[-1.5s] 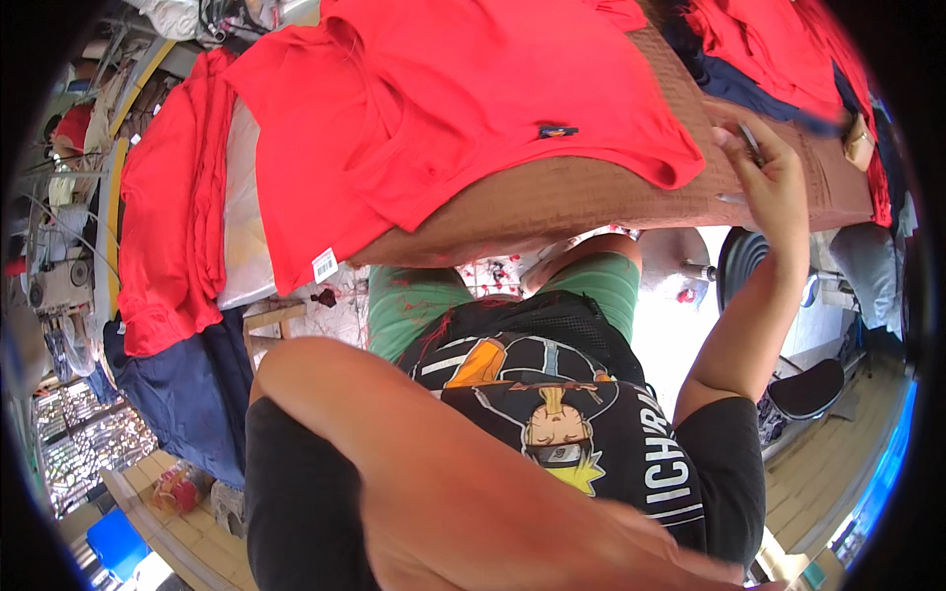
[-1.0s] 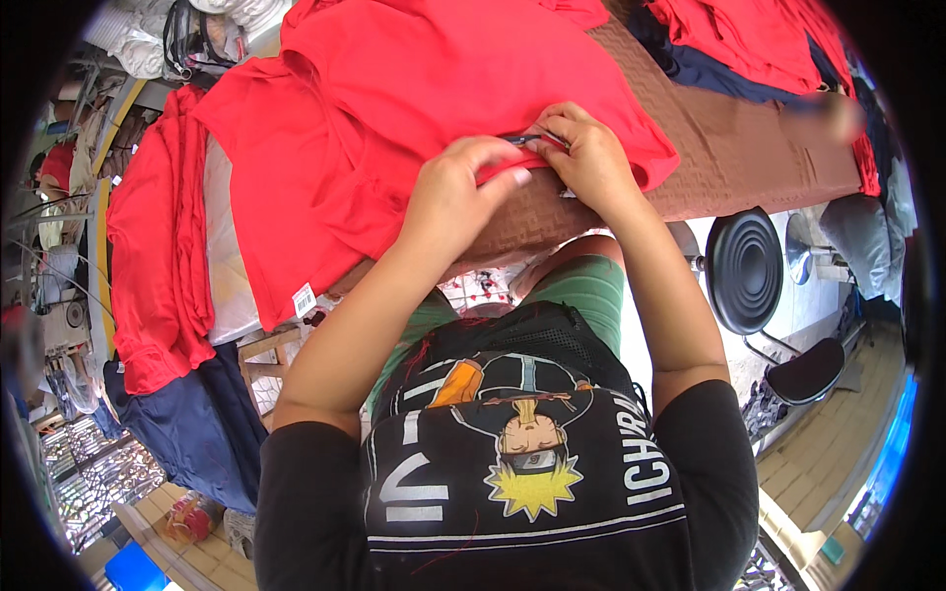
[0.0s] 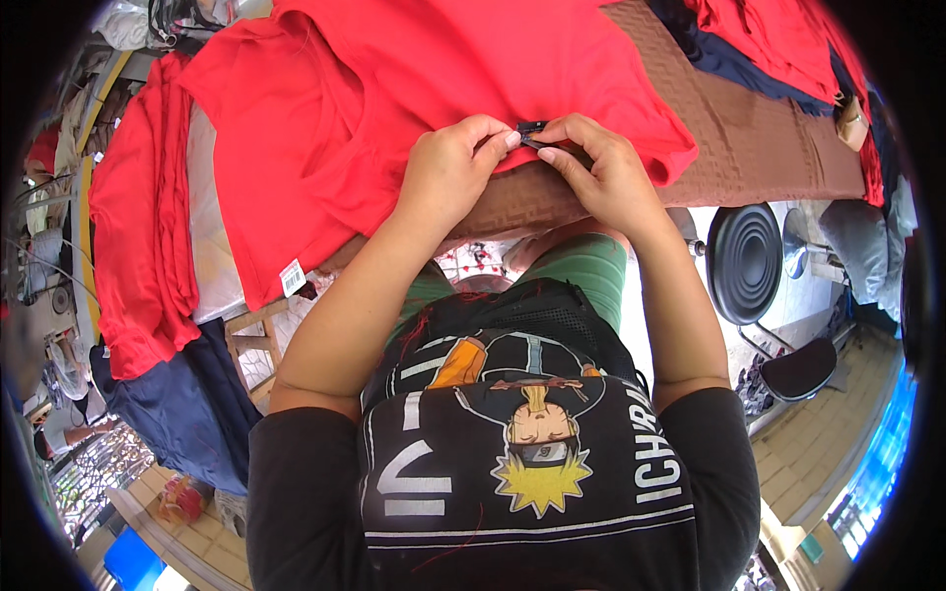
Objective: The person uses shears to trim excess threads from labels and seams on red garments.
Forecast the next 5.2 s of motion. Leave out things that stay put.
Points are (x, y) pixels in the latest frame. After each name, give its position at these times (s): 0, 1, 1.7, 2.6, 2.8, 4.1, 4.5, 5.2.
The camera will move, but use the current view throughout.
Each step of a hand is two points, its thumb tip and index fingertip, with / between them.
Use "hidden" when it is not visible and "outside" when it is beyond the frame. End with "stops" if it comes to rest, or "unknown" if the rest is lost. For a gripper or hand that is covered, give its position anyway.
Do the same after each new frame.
red T-shirt with logo: (436, 96) (413, 97) (406, 114) (407, 110) (403, 109) (405, 107) (387, 120) (406, 110)
small black thread snips: (544, 145) (570, 122) (637, 116) (525, 161) (512, 176) (485, 163) (550, 150) (507, 155)
left hand: (510, 137)/(501, 139) (348, 168)/(326, 140) (381, 171)/(377, 152) (453, 160)/(444, 162) (450, 152)/(445, 151) (443, 144)/(447, 142) (423, 246)/(421, 206) (457, 170)/(452, 168)
right hand: (544, 154)/(544, 138) (549, 125)/(555, 105) (607, 113)/(613, 91) (499, 167)/(498, 150) (487, 187)/(486, 159) (471, 175)/(478, 151) (533, 167)/(535, 134) (488, 168)/(483, 160)

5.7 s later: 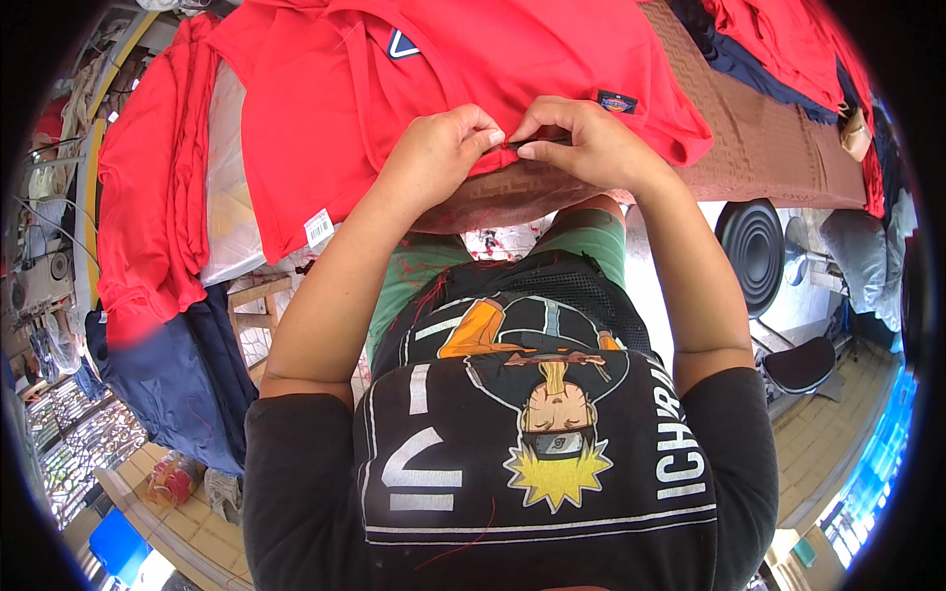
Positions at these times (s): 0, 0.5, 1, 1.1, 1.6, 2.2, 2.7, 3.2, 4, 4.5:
small black thread snips: (541, 137) (581, 134) (556, 141) (556, 141) (542, 150) (537, 154) (527, 149) (536, 144) (527, 161) (524, 151)
left hand: (497, 136)/(491, 135) (431, 225)/(423, 207) (493, 178)/(495, 147) (495, 178)/(487, 154) (479, 158)/(474, 149) (454, 176)/(445, 166) (468, 141)/(489, 116) (489, 159)/(491, 150) (474, 145)/(474, 147) (487, 150)/(485, 142)
right hand: (527, 152)/(522, 140) (559, 147)/(554, 127) (533, 153)/(531, 128) (534, 153)/(533, 133) (526, 161)/(524, 143) (534, 166)/(527, 141) (502, 165)/(503, 148) (509, 153)/(512, 149) (496, 175)/(500, 151) (499, 156)/(503, 151)

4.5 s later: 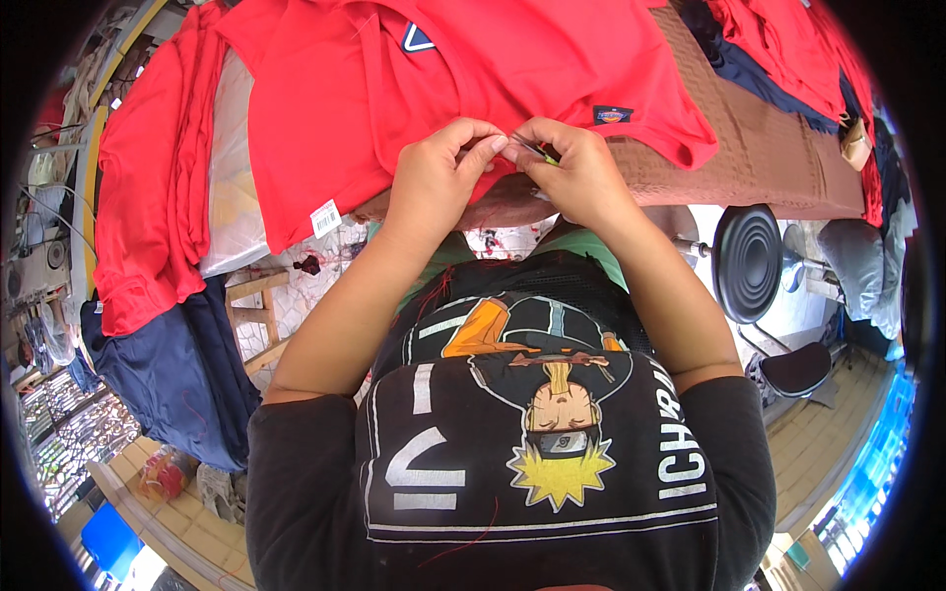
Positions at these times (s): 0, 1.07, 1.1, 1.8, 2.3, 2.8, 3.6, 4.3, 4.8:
small black thread snips: (535, 149) (538, 160) (539, 160) (561, 142) (535, 157) (535, 163) (565, 112) (563, 114) (522, 148)
left hand: (499, 146)/(496, 139) (498, 152)/(487, 146) (498, 153)/(488, 147) (494, 167)/(486, 148) (486, 170)/(478, 165) (484, 158)/(474, 155) (448, 149)/(437, 139) (449, 88)/(452, 87) (473, 95)/(475, 98)
right hand: (510, 153)/(514, 148) (536, 171)/(541, 154) (535, 171)/(540, 154) (541, 152)/(541, 131) (520, 164)/(515, 157) (519, 172)/(515, 164) (542, 125)/(541, 108) (534, 118)/(540, 105) (482, 160)/(484, 147)

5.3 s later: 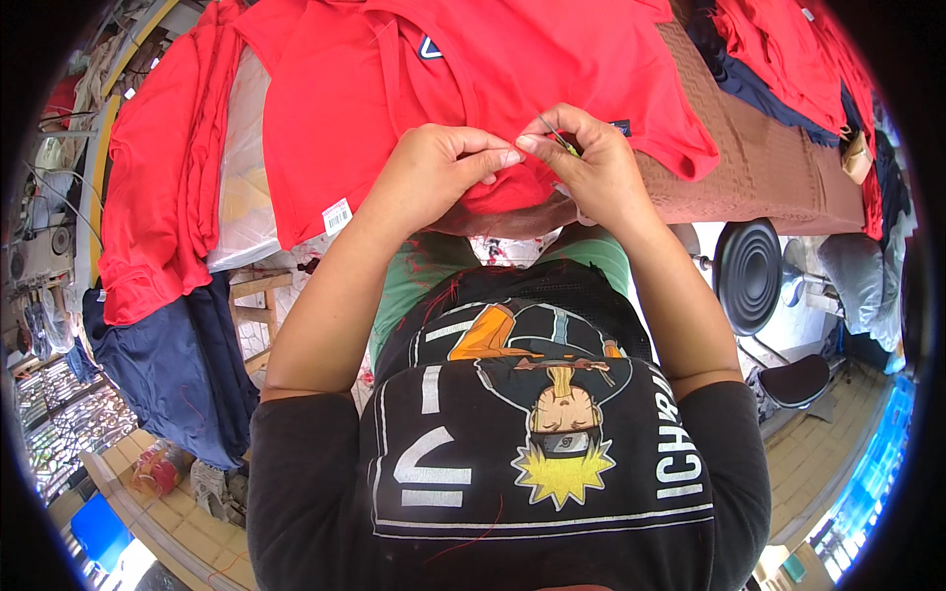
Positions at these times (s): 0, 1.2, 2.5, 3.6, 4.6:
red T-shirt with logo: (476, 89) (480, 96) (494, 53) (505, 56) (491, 69)
small black thread snips: (562, 139) (581, 151) (655, 90) (730, 120) (733, 117)
left hand: (509, 159)/(509, 160) (431, 219)/(458, 204) (506, 98)/(512, 92) (516, 112)/(514, 104) (482, 123)/(477, 100)
right hand: (523, 143)/(529, 139) (565, 162)/(560, 142) (612, 91)/(608, 103) (697, 111)/(688, 99) (716, 116)/(705, 104)

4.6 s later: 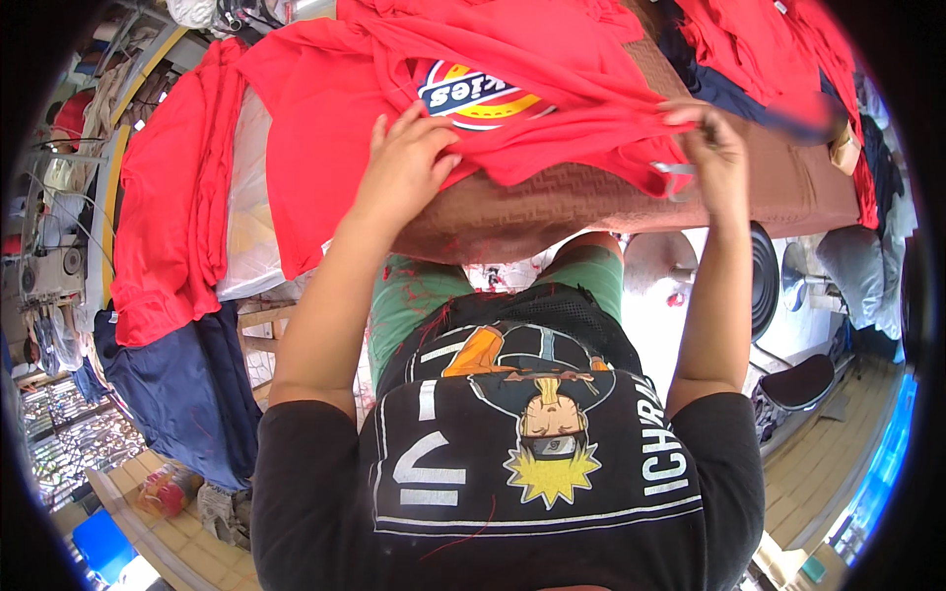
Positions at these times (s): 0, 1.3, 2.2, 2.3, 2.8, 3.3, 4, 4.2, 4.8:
small black thread snips: (707, 130) (529, 114) (571, 159) (563, 158) (541, 166) (565, 147) (581, 156) (582, 158) (558, 164)
left hand: (467, 158)/(462, 137) (473, 124)/(466, 106) (520, 159)/(525, 138) (519, 162)/(520, 143) (501, 130)/(496, 126) (508, 138)/(509, 136) (511, 150)/(510, 152) stops
right hand: (690, 131)/(678, 121) (486, 122)/(497, 135) (542, 159)/(543, 152) (544, 156)/(543, 147) (508, 166)/(520, 146) (527, 142)/(532, 137) (563, 162)/(568, 141) (563, 170)/(562, 146) (550, 175)/(550, 159)

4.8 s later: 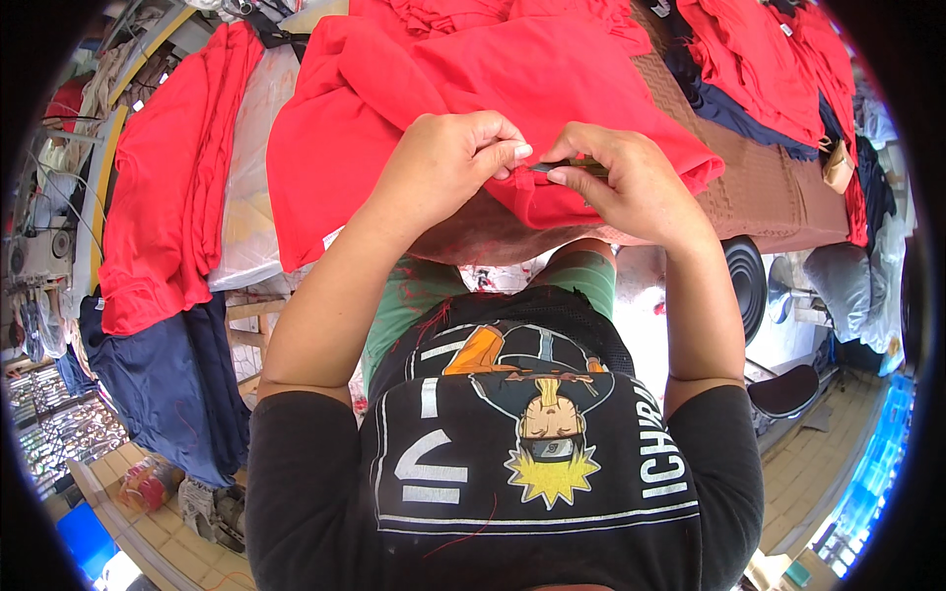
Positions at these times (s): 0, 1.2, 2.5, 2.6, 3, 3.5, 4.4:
red T-shirt with logo: (480, 103) (488, 121) (484, 107) (483, 107) (484, 111) (477, 130) (479, 138)
small black thread snips: (566, 168) (586, 166) (589, 136) (580, 129) (541, 165) (543, 217) (611, 163)
left hand: (522, 150)/(515, 154) (402, 175)/(410, 164) (501, 156)/(503, 154) (501, 152)/(506, 153) (504, 156)/(509, 159) (473, 237)/(442, 233) (365, 271)/(348, 267)
right hand: (557, 179)/(558, 163) (571, 183)/(568, 151) (550, 132)/(564, 135) (558, 134)/(573, 117) (539, 175)/(547, 158) (523, 226)/(525, 198) (579, 161)/(577, 142)

